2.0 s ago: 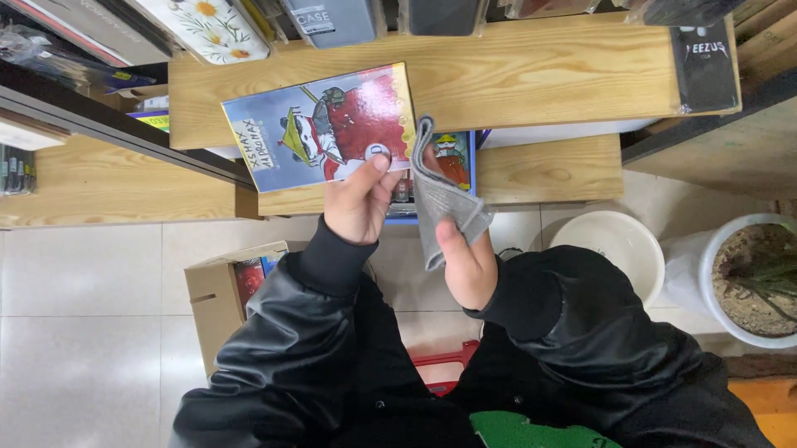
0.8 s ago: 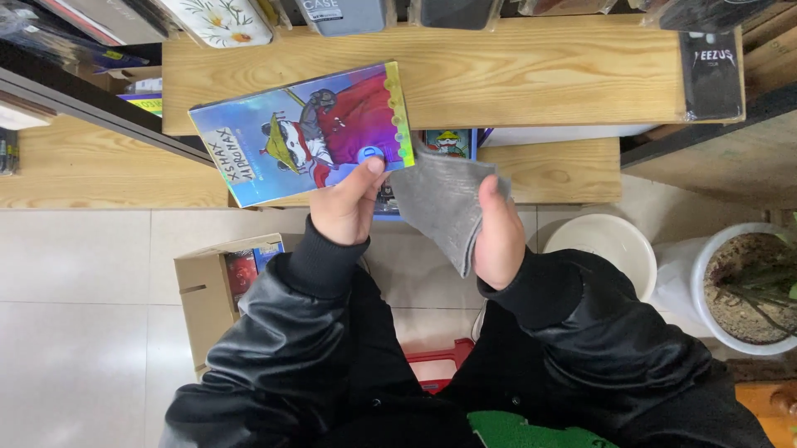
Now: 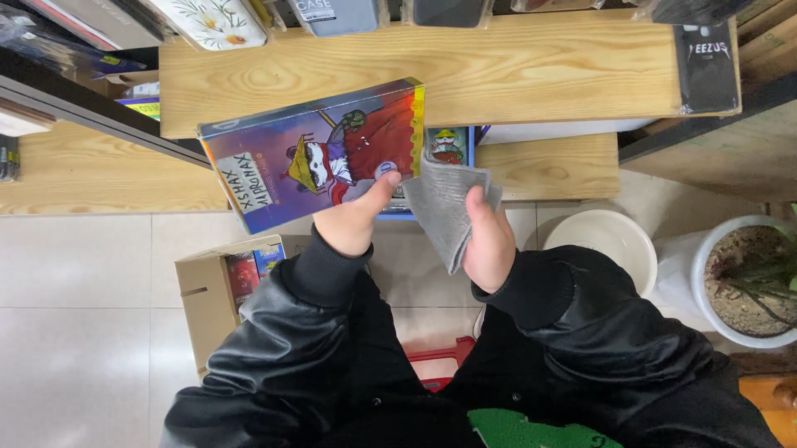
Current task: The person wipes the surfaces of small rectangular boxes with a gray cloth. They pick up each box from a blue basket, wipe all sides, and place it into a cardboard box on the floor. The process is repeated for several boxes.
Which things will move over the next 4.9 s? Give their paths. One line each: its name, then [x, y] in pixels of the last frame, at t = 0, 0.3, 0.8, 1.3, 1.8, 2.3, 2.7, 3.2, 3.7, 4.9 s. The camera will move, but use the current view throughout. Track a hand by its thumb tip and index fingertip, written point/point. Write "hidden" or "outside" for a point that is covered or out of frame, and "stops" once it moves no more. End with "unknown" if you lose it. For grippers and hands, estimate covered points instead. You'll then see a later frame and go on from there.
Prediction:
shiny rectangular box with cartoon panda: [316, 154] [362, 164] [300, 140] [368, 136] [333, 139] [418, 221] [385, 158] [419, 191] [379, 157] [421, 198]
folded gray cloth: [448, 205] [480, 173] [423, 217] [487, 170] [404, 198] [448, 160] [391, 230] [480, 137] [389, 219] [427, 173]
left hand: [393, 187]/[377, 154] [422, 197]/[384, 157] [379, 169]/[347, 137] [408, 191]/[391, 153] [289, 151]/[349, 103] [366, 153]/[424, 148] [322, 147]/[425, 141] [378, 159]/[441, 159] [329, 132]/[395, 123] [383, 150]/[430, 162]
right hand: [472, 192]/[456, 157] [514, 160]/[477, 124] [445, 206]/[434, 172] [501, 146]/[472, 110] [384, 242]/[372, 220] [412, 247]/[404, 166] [373, 285]/[339, 256] [484, 157]/[474, 96] [376, 283]/[355, 221] [395, 248]/[378, 188]

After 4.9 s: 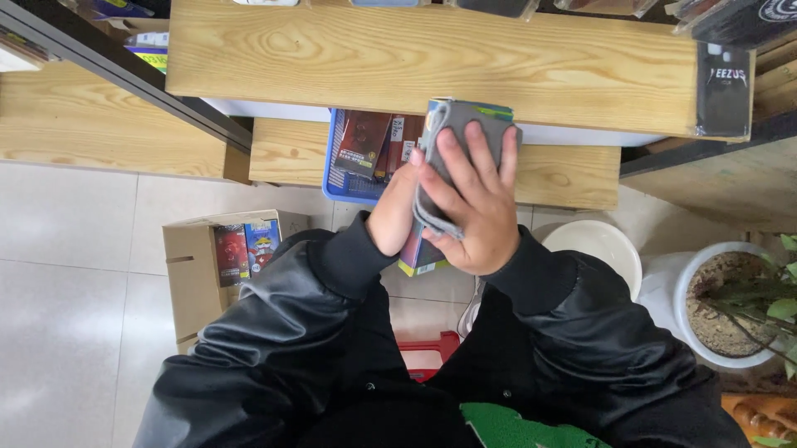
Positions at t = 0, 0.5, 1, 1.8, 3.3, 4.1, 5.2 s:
shiny rectangular box with cartoon panda: [451, 187] [447, 186] [408, 137] [447, 198] [446, 178] [373, 126] [350, 108]
folded gray cloth: [463, 162] [520, 135] [425, 206] [523, 156] [539, 152] [404, 237] [459, 191]
left hand: [420, 133]/[463, 151] [415, 153]/[467, 161] [365, 123]/[434, 111] [443, 190]/[473, 138] [430, 175]/[459, 129] [312, 104]/[390, 84] [392, 155]/[296, 84]
right hand: [420, 235]/[412, 171] [528, 140]/[523, 86] [387, 272]/[378, 210] [540, 183]/[522, 112] [571, 132]/[540, 106] [385, 286]/[351, 250] [494, 155]/[454, 140]

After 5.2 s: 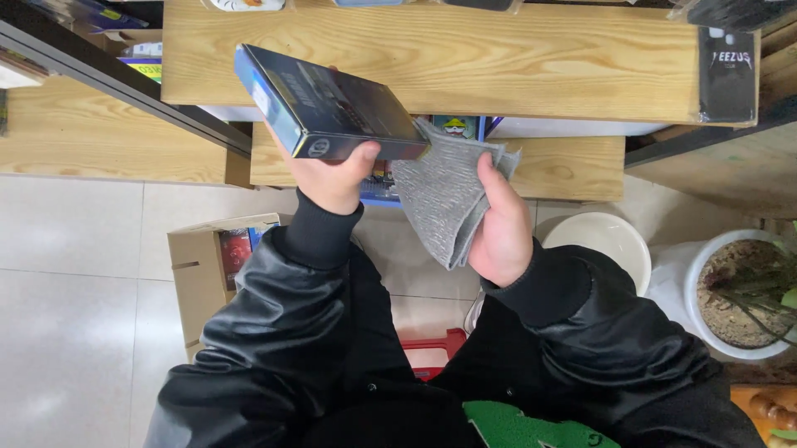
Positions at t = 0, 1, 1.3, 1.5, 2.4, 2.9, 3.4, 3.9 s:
shiny rectangular box with cartoon panda: [334, 109] [407, 181] [389, 159] [333, 111] [435, 213] [419, 170] stops
folded gray cloth: [448, 189] [478, 174] [467, 185] [440, 192] [474, 141] [539, 92] [557, 70] [561, 73]
left hand: [379, 155]/[278, 87] [416, 177]/[292, 104] [430, 204]/[322, 103] [385, 159]/[274, 87] [420, 171]/[441, 132] [390, 146]/[420, 106] stops
right hand: [481, 151]/[443, 137] [493, 133]/[452, 122] [479, 145]/[447, 134] [472, 151]/[429, 144] [434, 210]/[435, 140] [614, 61]/[563, 46] [588, 67]/[569, 68] [638, 66]/[638, 48]

